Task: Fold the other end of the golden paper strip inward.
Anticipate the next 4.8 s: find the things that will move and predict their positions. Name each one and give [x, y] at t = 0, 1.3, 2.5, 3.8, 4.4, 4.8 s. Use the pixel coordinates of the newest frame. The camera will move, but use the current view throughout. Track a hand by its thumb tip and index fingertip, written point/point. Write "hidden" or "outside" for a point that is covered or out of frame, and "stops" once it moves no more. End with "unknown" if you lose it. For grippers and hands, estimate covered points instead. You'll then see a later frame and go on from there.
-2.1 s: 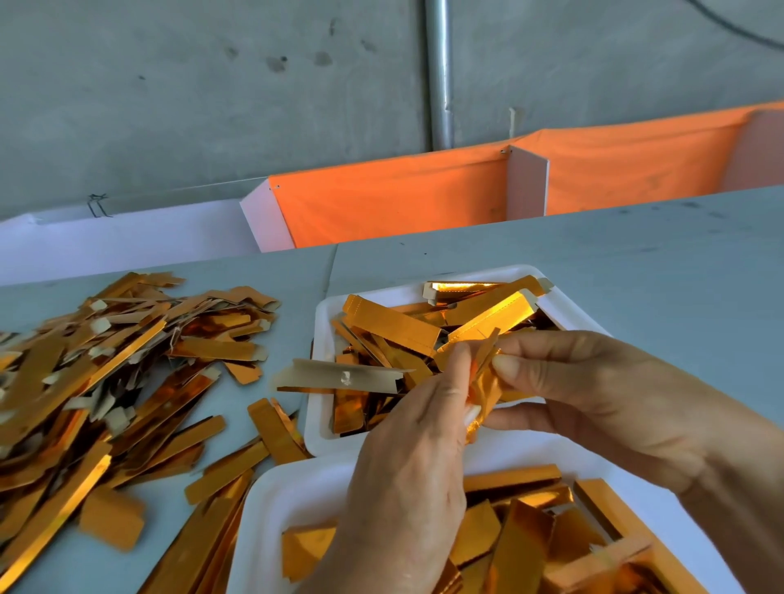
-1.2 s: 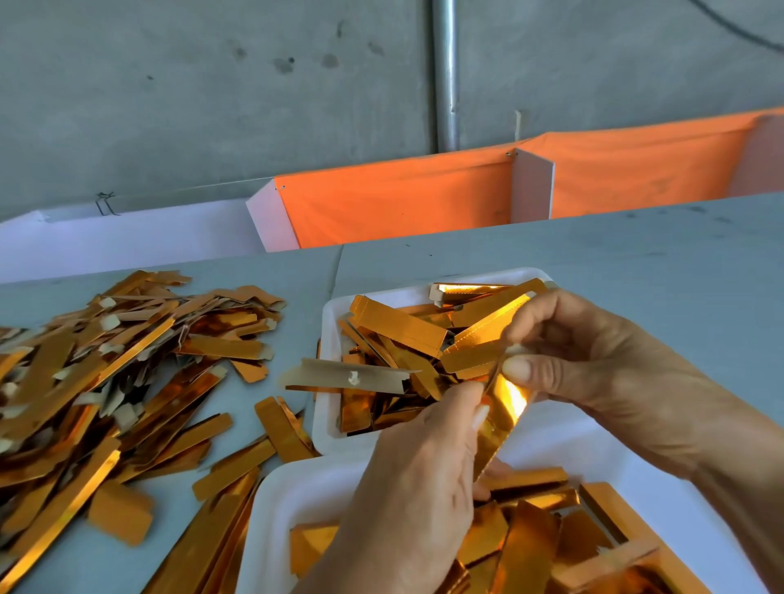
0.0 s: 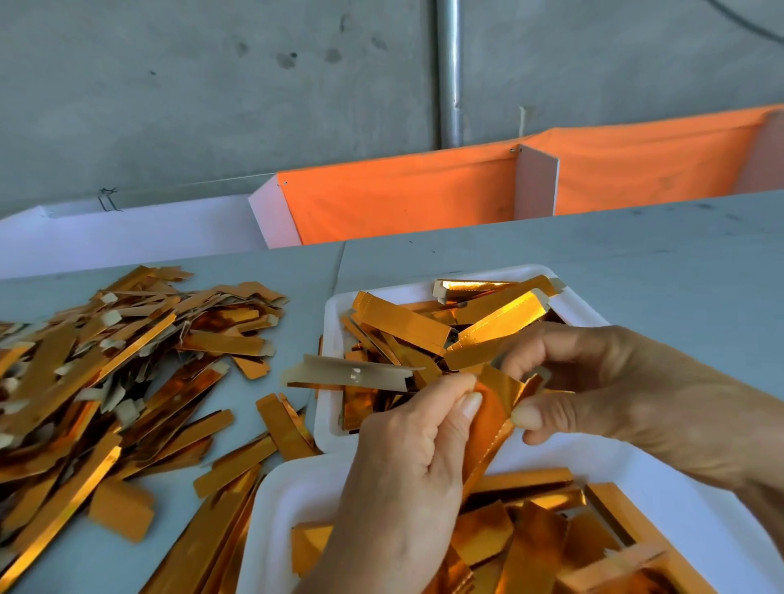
golden paper strip: [489, 423] [478, 408] [472, 405] [480, 405] [466, 407] [464, 405]
left hand: [484, 400]/[501, 368] [487, 382]/[514, 346] [517, 420]/[509, 356] [519, 423]/[530, 342] [509, 427]/[503, 383] [499, 422]/[508, 391]
right hand: [507, 431]/[500, 406] [487, 386]/[471, 383] [497, 365]/[492, 360] [492, 391]/[514, 381] [517, 406]/[524, 389] [530, 369]/[501, 369]

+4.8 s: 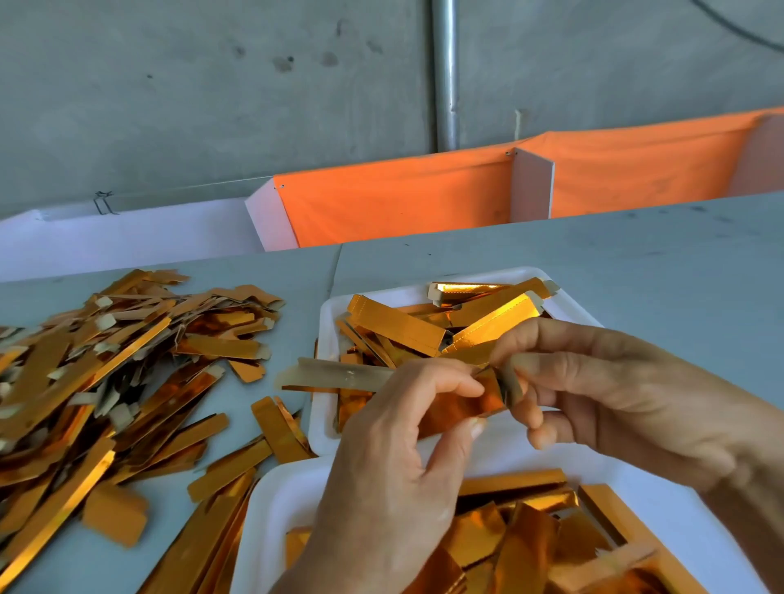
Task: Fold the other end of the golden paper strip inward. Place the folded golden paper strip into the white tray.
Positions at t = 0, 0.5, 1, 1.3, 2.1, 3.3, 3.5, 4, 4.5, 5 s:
golden paper strip: [456, 407] [457, 409] [456, 407] [456, 402] [475, 404] [469, 411] [459, 410] [449, 407] [481, 438] hidden
left hand: [490, 424]/[498, 393] [494, 424]/[499, 393] [487, 422]/[494, 394] [494, 413]/[491, 373] [488, 423]/[492, 401] [490, 415]/[503, 386] [480, 409]/[498, 385] [491, 412]/[498, 382] [520, 453]/[542, 386] [590, 511]/[609, 492]
right hand: [520, 370]/[492, 370] [489, 405]/[509, 384] [510, 405]/[502, 379] [510, 396]/[499, 376] [517, 417]/[502, 394] [520, 387]/[486, 375] [499, 377]/[482, 376] [525, 386]/[488, 369] [539, 318]/[526, 337] [503, 363]/[490, 347]

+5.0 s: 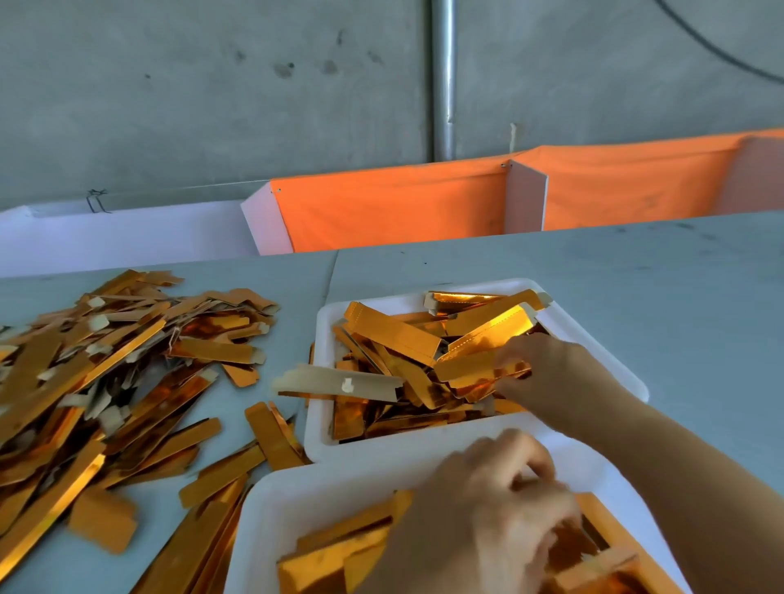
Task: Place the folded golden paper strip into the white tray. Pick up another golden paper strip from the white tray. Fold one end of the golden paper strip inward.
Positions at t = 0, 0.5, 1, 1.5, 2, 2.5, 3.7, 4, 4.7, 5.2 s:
golden paper strip: hidden [488, 355] [495, 303] [501, 400] [509, 364] [479, 376] [435, 371] [443, 374] [436, 381] [451, 387]
golden paper strip: hidden hidden [468, 303] [458, 356] [360, 336] hidden hidden hidden hidden hidden
left hand: [582, 520]/[600, 502] [496, 464]/[525, 421] [447, 399]/[438, 330] [449, 384]/[454, 368] [347, 357]/[347, 344] [479, 400]/[469, 374] [450, 404]/[437, 368] [451, 426]/[447, 368] [420, 396]/[425, 382] [426, 398]/[448, 388]
right hand: [497, 373]/[484, 357] [485, 368]/[474, 338] [469, 311]/[481, 314] [481, 372]/[447, 364] [502, 352]/[476, 340] [469, 377]/[446, 356] [428, 389]/[431, 372] [428, 390]/[420, 373] [447, 381]/[449, 392] [466, 357]/[470, 358]

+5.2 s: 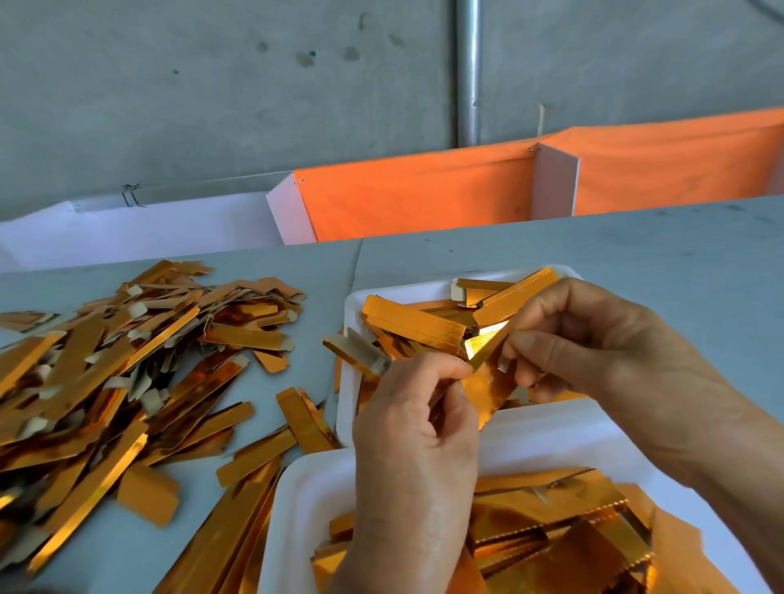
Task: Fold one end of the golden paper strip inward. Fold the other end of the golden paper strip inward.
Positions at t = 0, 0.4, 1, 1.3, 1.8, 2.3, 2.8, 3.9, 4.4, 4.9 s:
golden paper strip: [489, 374] [480, 358] [458, 357] [458, 356] [454, 353] [461, 349] [465, 335] [499, 364] [480, 365] [488, 356]
left hand: [461, 384]/[485, 374] [454, 376]/[477, 365] [457, 374]/[455, 343] [460, 370]/[466, 354] [462, 376]/[483, 342] [457, 365]/[476, 347] [456, 360]/[465, 349] [526, 392]/[485, 326] [513, 413]/[476, 336] [526, 398]/[478, 318]
right hand: [505, 342]/[510, 344] [530, 342]/[521, 333] [497, 353]/[481, 355] [484, 376]/[478, 362] [476, 374]/[459, 361] [456, 370]/[458, 368] [457, 349]/[487, 361] [517, 330]/[506, 312] [482, 353]/[503, 336] [490, 363]/[482, 371]

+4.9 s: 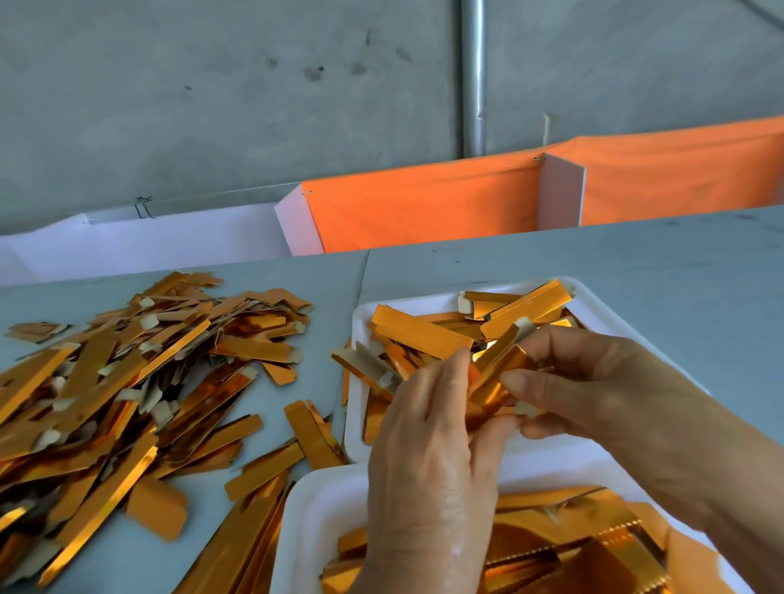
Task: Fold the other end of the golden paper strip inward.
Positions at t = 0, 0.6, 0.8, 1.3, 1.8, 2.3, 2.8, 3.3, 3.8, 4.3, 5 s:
golden paper strip: [497, 374] [505, 377] [518, 375] [515, 382] [522, 431] [511, 420] [499, 408] [499, 421] [489, 406] [491, 407] [503, 421]
left hand: [536, 416]/[487, 335] [528, 415]/[495, 369] [537, 441]/[496, 379] [539, 407]/[521, 358] [514, 403]/[538, 397] [583, 430]/[540, 366] [556, 423]/[538, 369] [551, 435]/[549, 376] [531, 423]/[533, 364] [526, 424]/[532, 364] [537, 443]/[544, 380]
right hand: [499, 380]/[491, 389] [521, 387]/[497, 391] [535, 400]/[513, 404] [516, 400]/[501, 399] [526, 399]/[508, 352] [512, 394]/[509, 389] [547, 362]/[522, 374] [536, 396]/[532, 398] [544, 407]/[532, 393] [562, 375]/[512, 376] [539, 416]/[530, 401]

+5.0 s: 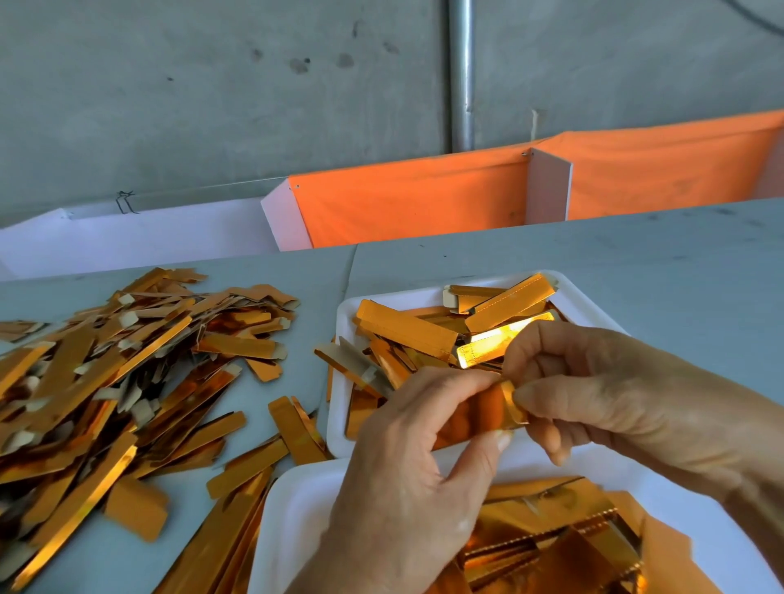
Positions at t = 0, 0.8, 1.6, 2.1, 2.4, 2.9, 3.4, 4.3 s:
golden paper strip: [480, 414] [479, 410] [479, 411] [490, 401] [464, 338] [474, 358] [485, 399] [471, 395]
left hand: [514, 435]/[521, 372] [530, 438]/[501, 362] [529, 433]/[519, 366] [526, 428]/[502, 308] [496, 399]/[469, 289] [465, 391]/[500, 332] [515, 413]/[505, 345] [519, 427]/[497, 380]
right hand: [516, 408]/[507, 394] [515, 404]/[504, 388] [556, 396]/[520, 376] [536, 372]/[459, 413] [518, 453]/[482, 394] [487, 337]/[483, 314] [511, 362]/[516, 374] [538, 373]/[518, 356]

